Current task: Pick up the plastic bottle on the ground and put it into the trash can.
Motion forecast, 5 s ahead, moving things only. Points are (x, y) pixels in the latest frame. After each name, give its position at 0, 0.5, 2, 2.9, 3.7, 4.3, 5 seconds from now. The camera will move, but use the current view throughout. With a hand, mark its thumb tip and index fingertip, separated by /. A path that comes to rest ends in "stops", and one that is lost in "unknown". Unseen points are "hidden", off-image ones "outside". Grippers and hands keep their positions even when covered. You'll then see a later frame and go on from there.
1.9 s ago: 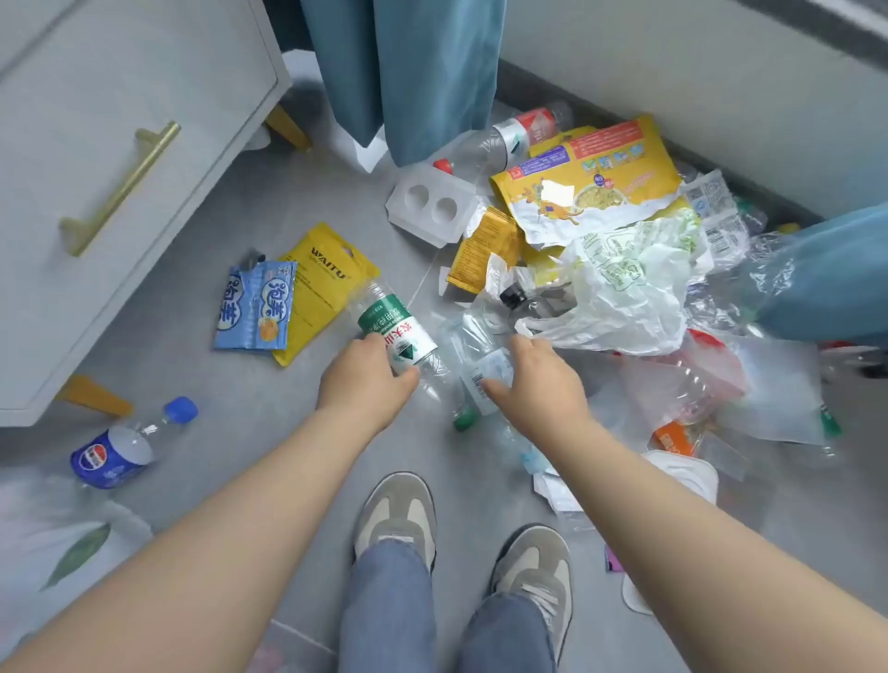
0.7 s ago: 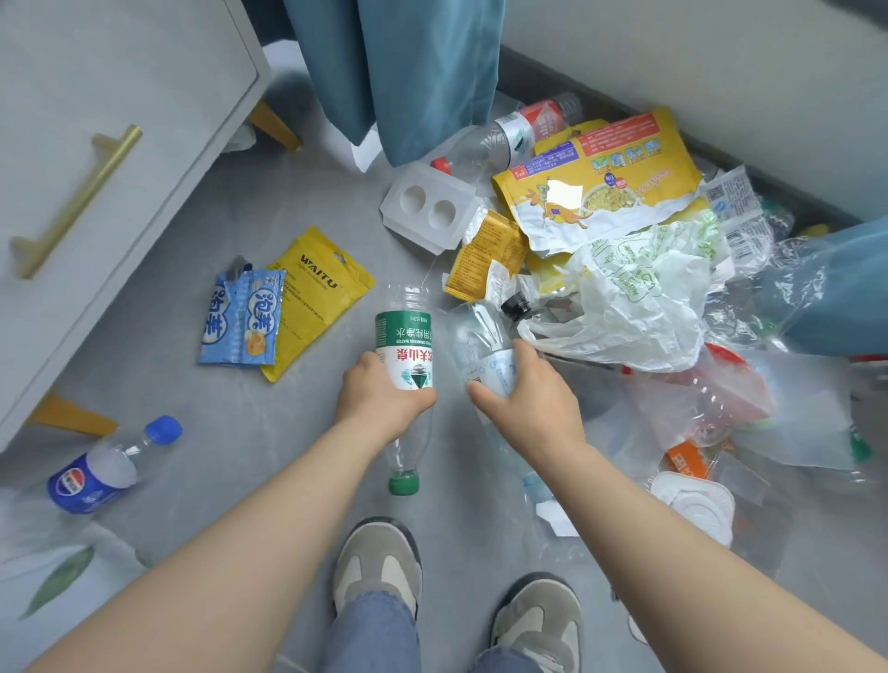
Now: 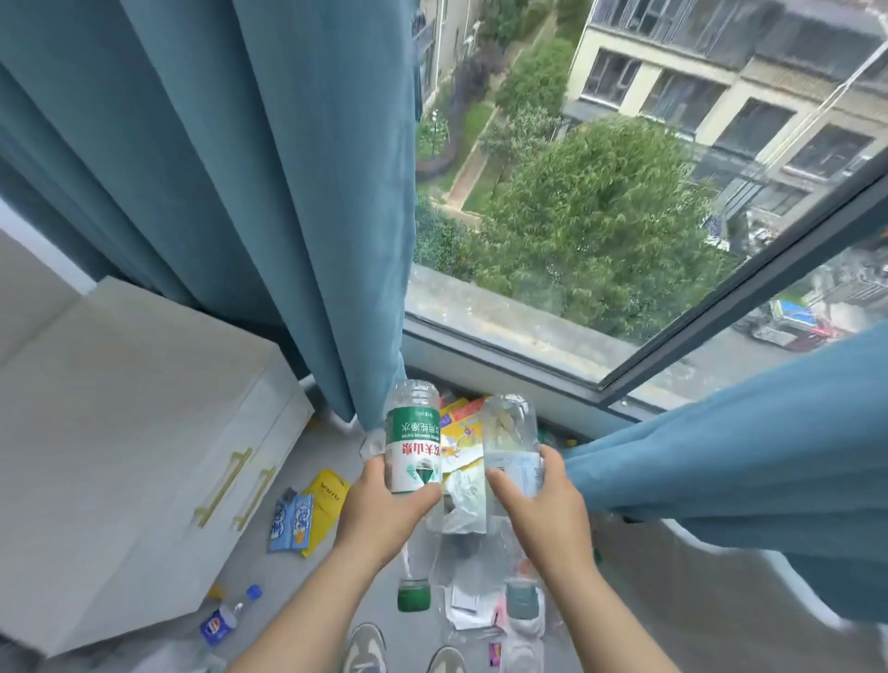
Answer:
green-label water bottle: (413, 475) (720, 372) hidden outside outside outside outside
clear bottle with pale blue label: (515, 479) outside hidden outside outside outside outside
right hand: (492, 463)/(523, 439) outside unknown

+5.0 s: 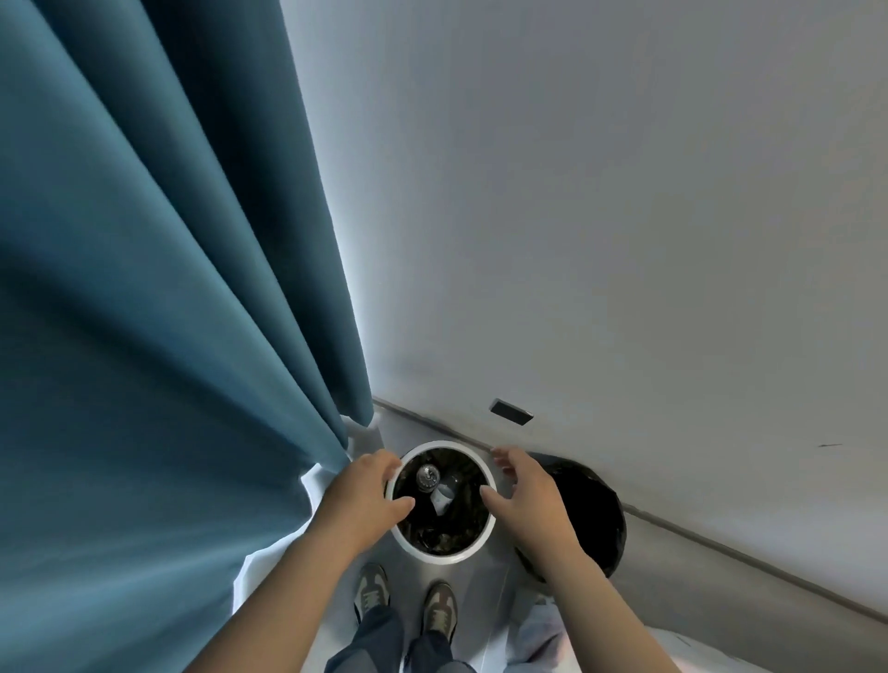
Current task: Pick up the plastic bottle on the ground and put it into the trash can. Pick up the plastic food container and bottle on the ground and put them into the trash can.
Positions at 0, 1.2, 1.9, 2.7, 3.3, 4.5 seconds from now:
left hand: (413, 495)/(401, 464) outside/(141, 670) outside unknown
right hand: (482, 485)/(489, 450) (283, 535)/(232, 528) outside outside outside outside

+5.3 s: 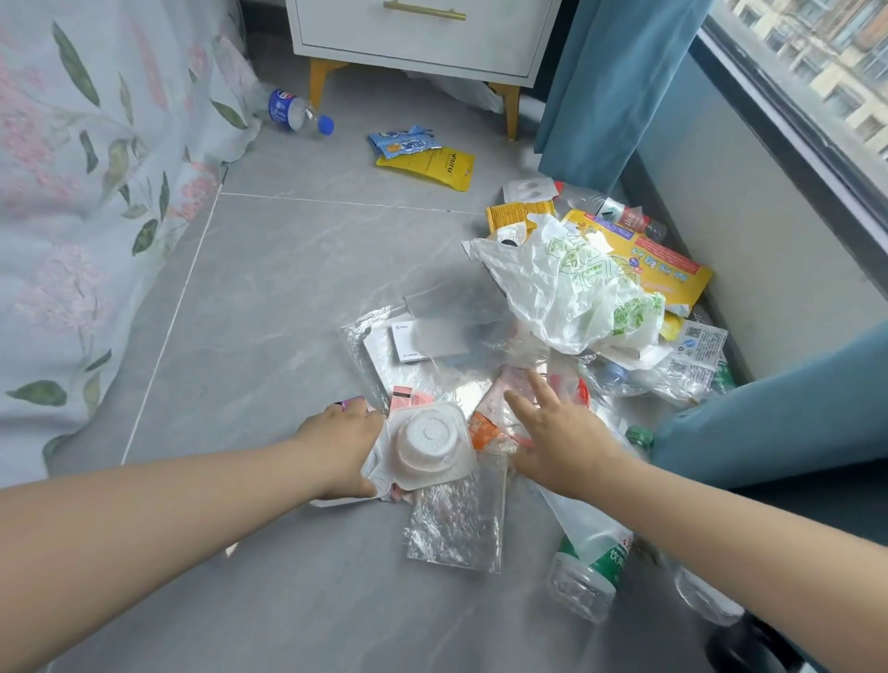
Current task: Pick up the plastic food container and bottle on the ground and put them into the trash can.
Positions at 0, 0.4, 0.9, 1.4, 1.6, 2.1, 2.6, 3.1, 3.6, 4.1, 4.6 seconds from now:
white plastic food container: (409, 455) (409, 455) (402, 491) (399, 491) (396, 492) (376, 489) (355, 481) (354, 478) (349, 446) (376, 302) hidden
clear bottle with red and white label: (534, 395) (530, 401) (523, 400) (523, 397) (524, 397) (516, 397) (518, 397) (518, 397) (523, 395) (557, 357) outside
pink and orange plastic packet: (516, 412) (516, 412) (516, 412) (516, 412) (516, 412) (516, 412) (516, 412) (516, 412) (512, 455) (545, 429) (558, 423)
left hand: (381, 484)/(371, 430) (378, 492)/(373, 434) (437, 523)/(426, 416) (430, 524)/(421, 438) (421, 523)/(413, 447) (410, 526)/(388, 443) (384, 515)/(364, 432) (378, 500)/(362, 435) (383, 465)/(350, 407) (435, 289)/(374, 244) unknown
right hand: (511, 448)/(507, 387) (513, 441)/(537, 412) (496, 440)/(552, 389) (497, 441)/(551, 386) (498, 441)/(548, 388) (500, 446)/(542, 396) (498, 447)/(539, 404) (496, 447)/(539, 400) (512, 444)/(544, 407) (581, 368)/(599, 342) unknown

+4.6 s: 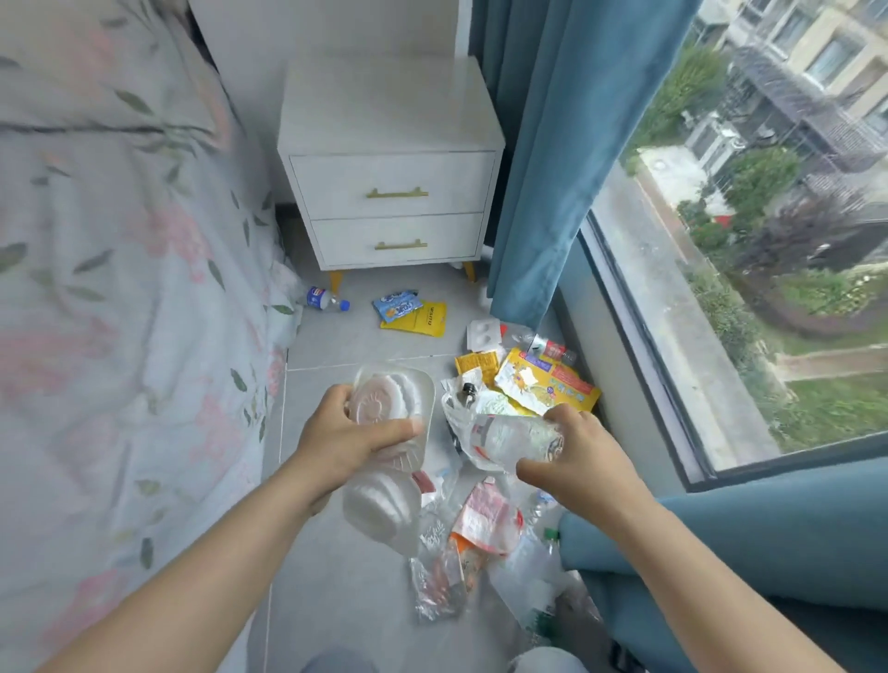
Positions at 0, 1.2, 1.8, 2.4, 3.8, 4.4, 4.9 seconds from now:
clear bottle with red and white label: (518, 440) outside hidden hidden outside stops

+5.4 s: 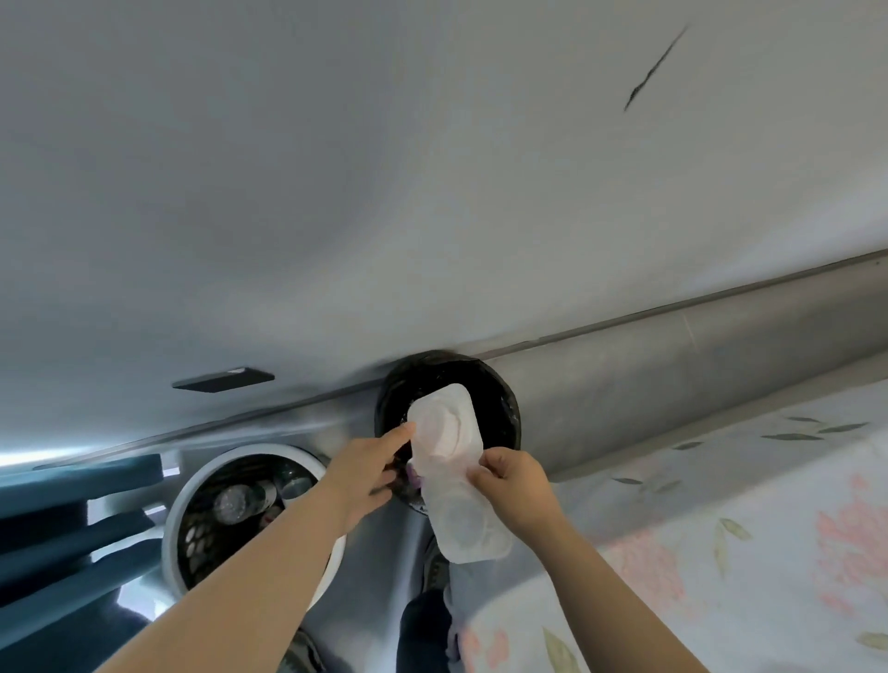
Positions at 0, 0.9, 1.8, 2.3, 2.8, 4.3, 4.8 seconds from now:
white plastic food container: (458, 472) (433, 419) stops
small purple wrapper: (412, 475) (379, 478) (379, 478) (374, 481) (368, 497) hidden hidden
left hand: (417, 429)/(409, 448) (337, 501)/(335, 490) (291, 532)/(284, 522) (293, 526)/(286, 520) (292, 528)/(287, 524) (302, 541)/(293, 536) (197, 618)/(200, 579)
right hand: (477, 473)/(491, 487) (409, 484)/(404, 474) (377, 507)/(379, 492) (378, 497)/(376, 474) (379, 511)/(378, 487) (429, 475)/(431, 448) (347, 551)/(351, 522)

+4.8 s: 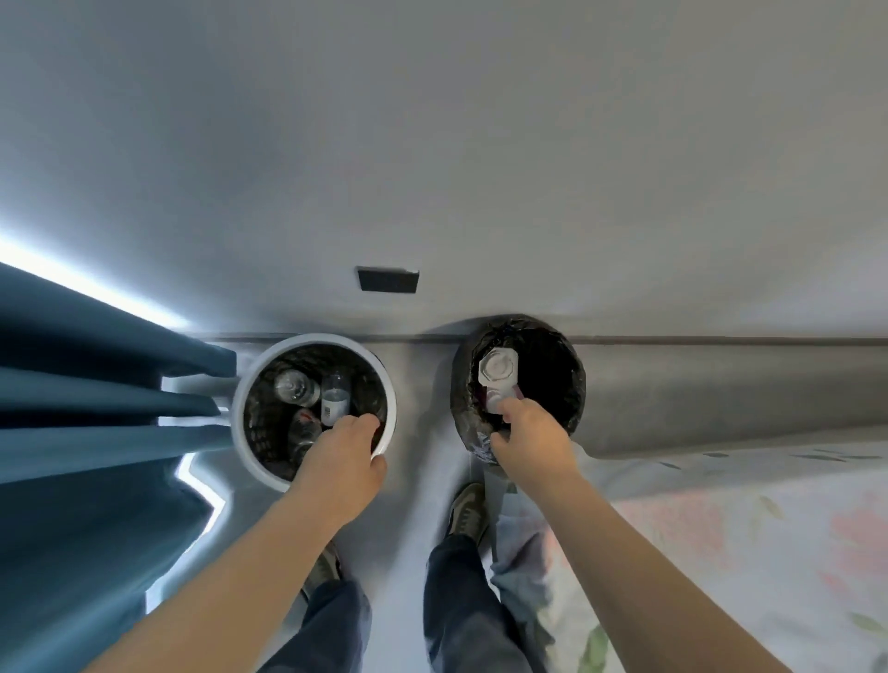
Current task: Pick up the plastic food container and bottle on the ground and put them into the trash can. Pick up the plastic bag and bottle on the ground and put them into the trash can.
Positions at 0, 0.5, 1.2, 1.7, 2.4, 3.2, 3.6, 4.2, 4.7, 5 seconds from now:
left hand: (379, 448)/(373, 425) outside/(59, 482) unknown
right hand: (498, 430)/(495, 413) (326, 477)/(323, 379) unknown

